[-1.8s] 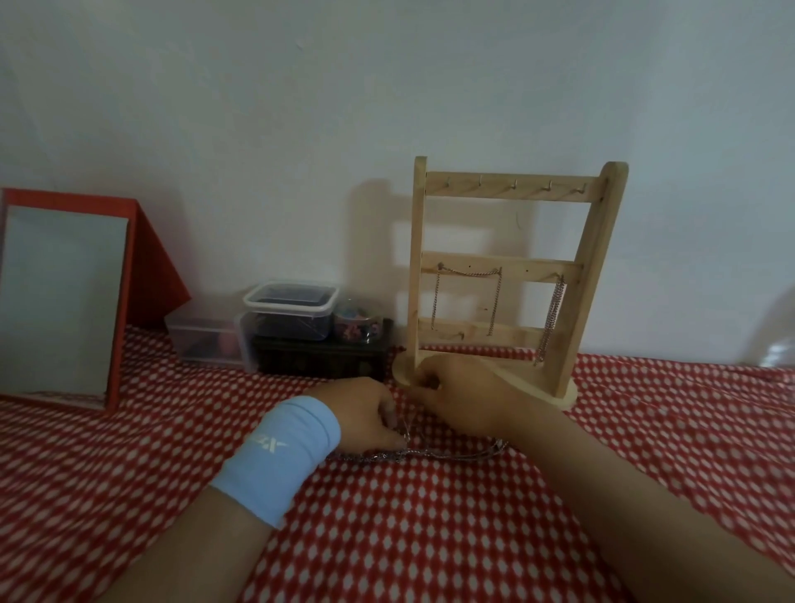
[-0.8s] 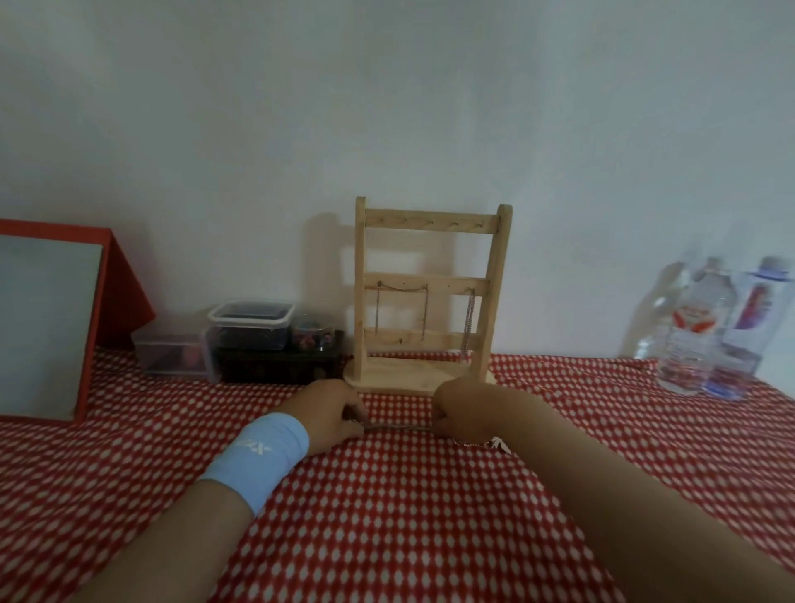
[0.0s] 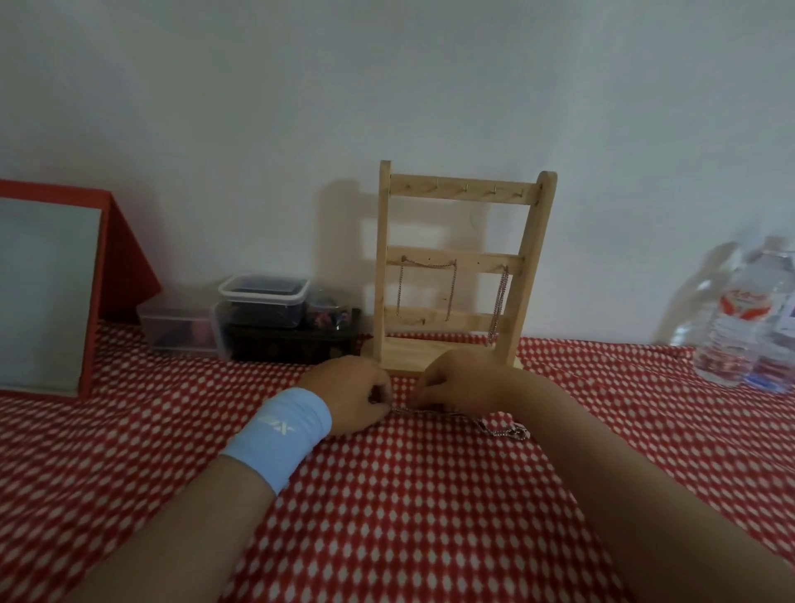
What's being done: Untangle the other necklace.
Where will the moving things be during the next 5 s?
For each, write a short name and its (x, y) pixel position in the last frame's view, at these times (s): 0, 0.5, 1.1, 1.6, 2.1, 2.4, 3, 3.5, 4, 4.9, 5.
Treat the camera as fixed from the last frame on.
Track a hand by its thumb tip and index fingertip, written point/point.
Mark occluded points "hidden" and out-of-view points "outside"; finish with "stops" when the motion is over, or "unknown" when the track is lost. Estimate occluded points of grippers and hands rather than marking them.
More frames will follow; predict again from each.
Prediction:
tangled silver necklaces with flower and ring pendants: (416, 412) (397, 415) (400, 399) (413, 402) (411, 394) (408, 393) (391, 407) (419, 413) (438, 396) (385, 390) (389, 380)
left hand: (394, 401)/(395, 402) (399, 394)/(403, 402) (366, 359)/(370, 383) (402, 366)/(408, 356) (389, 368)/(403, 371) (365, 360)/(369, 379) (338, 371)/(342, 387) (401, 407)/(417, 400) (406, 406)/(429, 400) (336, 303)/(346, 313) (326, 304)/(334, 318)
right hand: (415, 391)/(409, 401) (405, 415)/(407, 414) (421, 393)/(421, 397) (419, 376)/(424, 387) (424, 367)/(426, 386) (429, 348)/(434, 383) (428, 368)/(418, 388) (453, 403)/(452, 424) (460, 431)/(453, 391) (440, 393)/(437, 392) (446, 387)/(445, 391)

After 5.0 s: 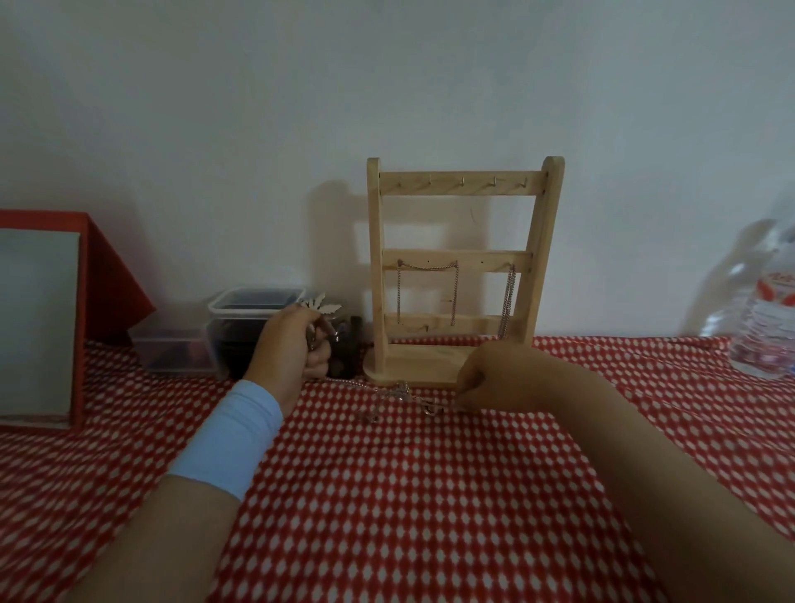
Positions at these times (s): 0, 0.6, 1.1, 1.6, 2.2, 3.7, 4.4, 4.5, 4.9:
tangled silver necklaces with flower and ring pendants: (391, 395) (385, 425) (409, 378) (410, 391) (397, 396) (394, 390) (407, 391) (403, 384) (402, 373)
left hand: (319, 317)/(327, 333) (374, 391)/(375, 374) (398, 375)/(400, 385) (398, 380)/(396, 392) (341, 340)/(324, 381) (365, 352)/(380, 362) (332, 370)/(343, 357) (374, 375)/(394, 361) (403, 381)/(417, 378)
right hand: (454, 398)/(453, 403) (410, 423)/(415, 413) (421, 365)/(421, 382) (421, 361)/(419, 384) (413, 387)/(408, 391) (399, 386)/(393, 392) (415, 389)/(397, 391) (414, 377)/(399, 388) (415, 360)/(417, 382)

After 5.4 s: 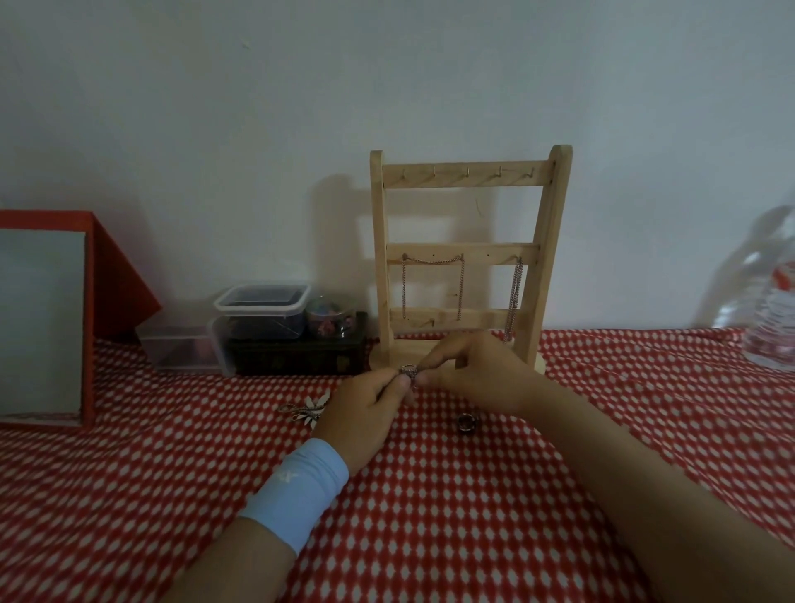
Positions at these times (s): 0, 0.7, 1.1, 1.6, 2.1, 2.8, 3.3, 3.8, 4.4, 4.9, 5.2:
tangled silver necklaces with flower and ring pendants: (409, 374) (409, 369) (413, 367) (413, 369) (413, 367) (411, 393) (412, 392) (407, 416) (407, 415) (329, 429) (345, 428)
left hand: (401, 374)/(412, 405) (404, 370)/(406, 355) (407, 366)/(411, 363) (396, 363)/(401, 350) (406, 373)/(423, 363) (415, 379)/(421, 375) (407, 372)/(416, 371) (405, 370)/(415, 377) (369, 412)/(382, 382) (245, 429)/(250, 425) (337, 434)/(337, 409)
right hand: (415, 374)/(410, 373) (416, 368)/(413, 373) (416, 363)/(412, 381) (420, 355)/(420, 368) (439, 349)/(437, 363) (413, 370)/(409, 372) (425, 381)/(413, 384) (423, 356)/(414, 356) (407, 390)/(403, 387) (418, 408)/(422, 415) (376, 422)/(370, 414)

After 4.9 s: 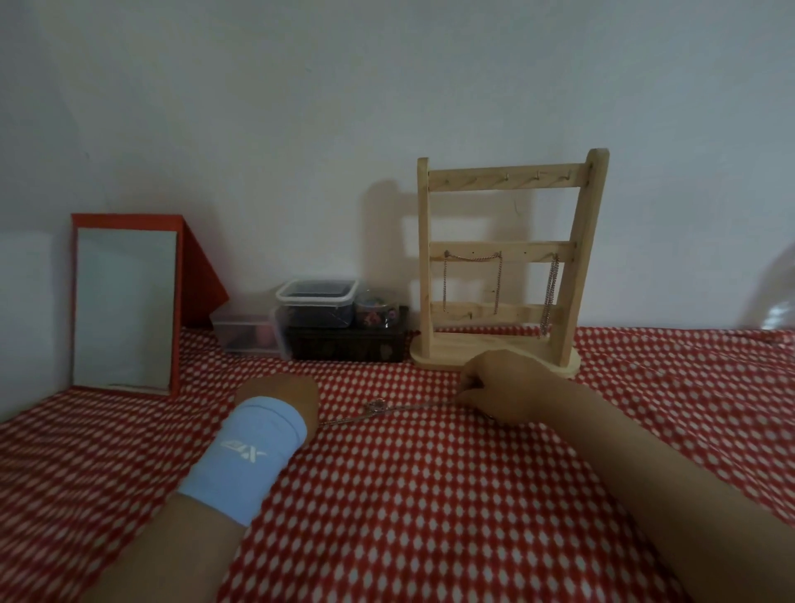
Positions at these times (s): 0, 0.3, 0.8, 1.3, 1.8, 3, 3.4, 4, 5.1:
tangled silver necklaces with flower and ring pendants: (375, 408) (390, 406) (397, 352) (415, 349) (411, 349) (420, 324) (414, 310) (414, 312) (418, 325)
left hand: (304, 403)/(306, 401) (384, 411)/(382, 390) (388, 347)/(389, 371) (408, 334)/(409, 360) (412, 325)/(401, 354) (424, 325)/(414, 309) (407, 300)/(420, 322) (411, 295)/(419, 318) (419, 319)/(420, 316)
right hand: (456, 393)/(459, 399) (418, 403)/(412, 396) (409, 343)/(415, 360) (425, 332)/(423, 338) (426, 350)/(422, 345) (425, 295)/(427, 336) (439, 286)/(432, 331) (420, 322)/(422, 323) (428, 311)/(421, 322)

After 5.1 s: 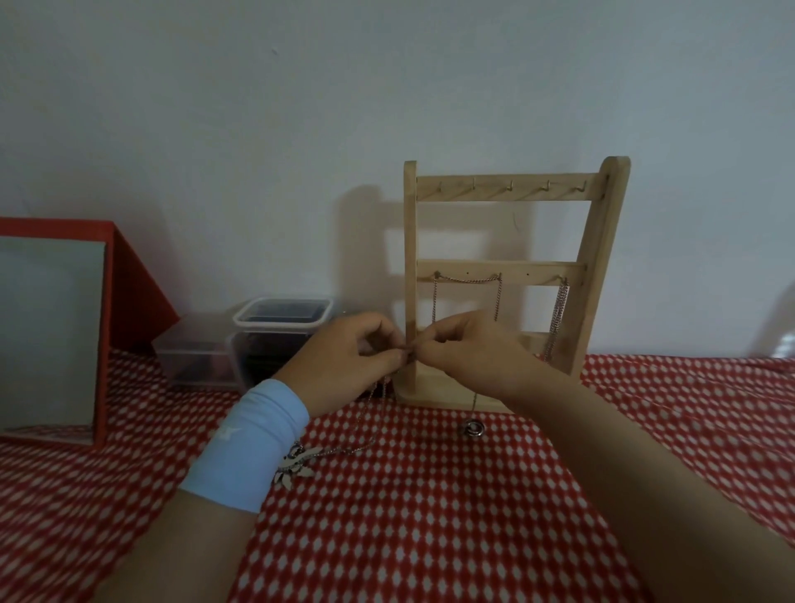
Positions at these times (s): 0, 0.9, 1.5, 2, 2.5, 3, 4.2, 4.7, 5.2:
tangled silver necklaces with flower and ring pendants: (404, 361) (396, 366) (395, 371) (399, 375) (396, 375) (379, 398) (461, 466) (443, 458) (462, 430)
left hand: (405, 354)/(406, 351) (395, 360)/(402, 348) (393, 349)/(397, 342) (398, 366)/(400, 362) (391, 351)/(396, 342) (362, 369)/(373, 404) (402, 435)/(399, 446) (348, 446)/(345, 417) (447, 424)/(458, 443)
right hand: (415, 343)/(407, 357) (416, 359)/(406, 359) (397, 353)/(397, 364) (408, 359)/(410, 372) (410, 356)/(407, 365) (404, 376)/(409, 397) (508, 443)/(487, 421) (489, 456)/(481, 460) (476, 420)/(474, 434)

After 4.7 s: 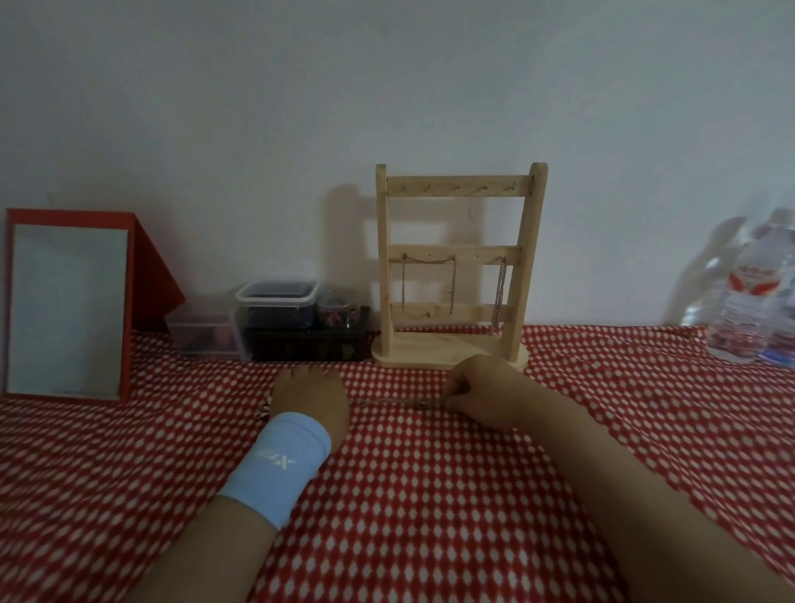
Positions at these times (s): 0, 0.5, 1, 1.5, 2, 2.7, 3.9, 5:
tangled silver necklaces with flower and ring pendants: (410, 403) (423, 377) (420, 376) (423, 377) (421, 371) (420, 390) (417, 392) (419, 370)
left hand: (333, 394)/(331, 375) (412, 373)/(420, 387) (411, 373)/(418, 394) (415, 375)/(422, 375) (411, 368)/(425, 374) (417, 372)/(415, 405) (423, 395)/(415, 407) (410, 357)/(431, 373)
right hand: (446, 399)/(440, 403) (434, 369)/(432, 380) (432, 372)/(425, 386) (431, 358)/(436, 392) (432, 358)/(431, 384) (423, 388)/(422, 390) (420, 390)/(422, 390) (420, 374)/(413, 382)

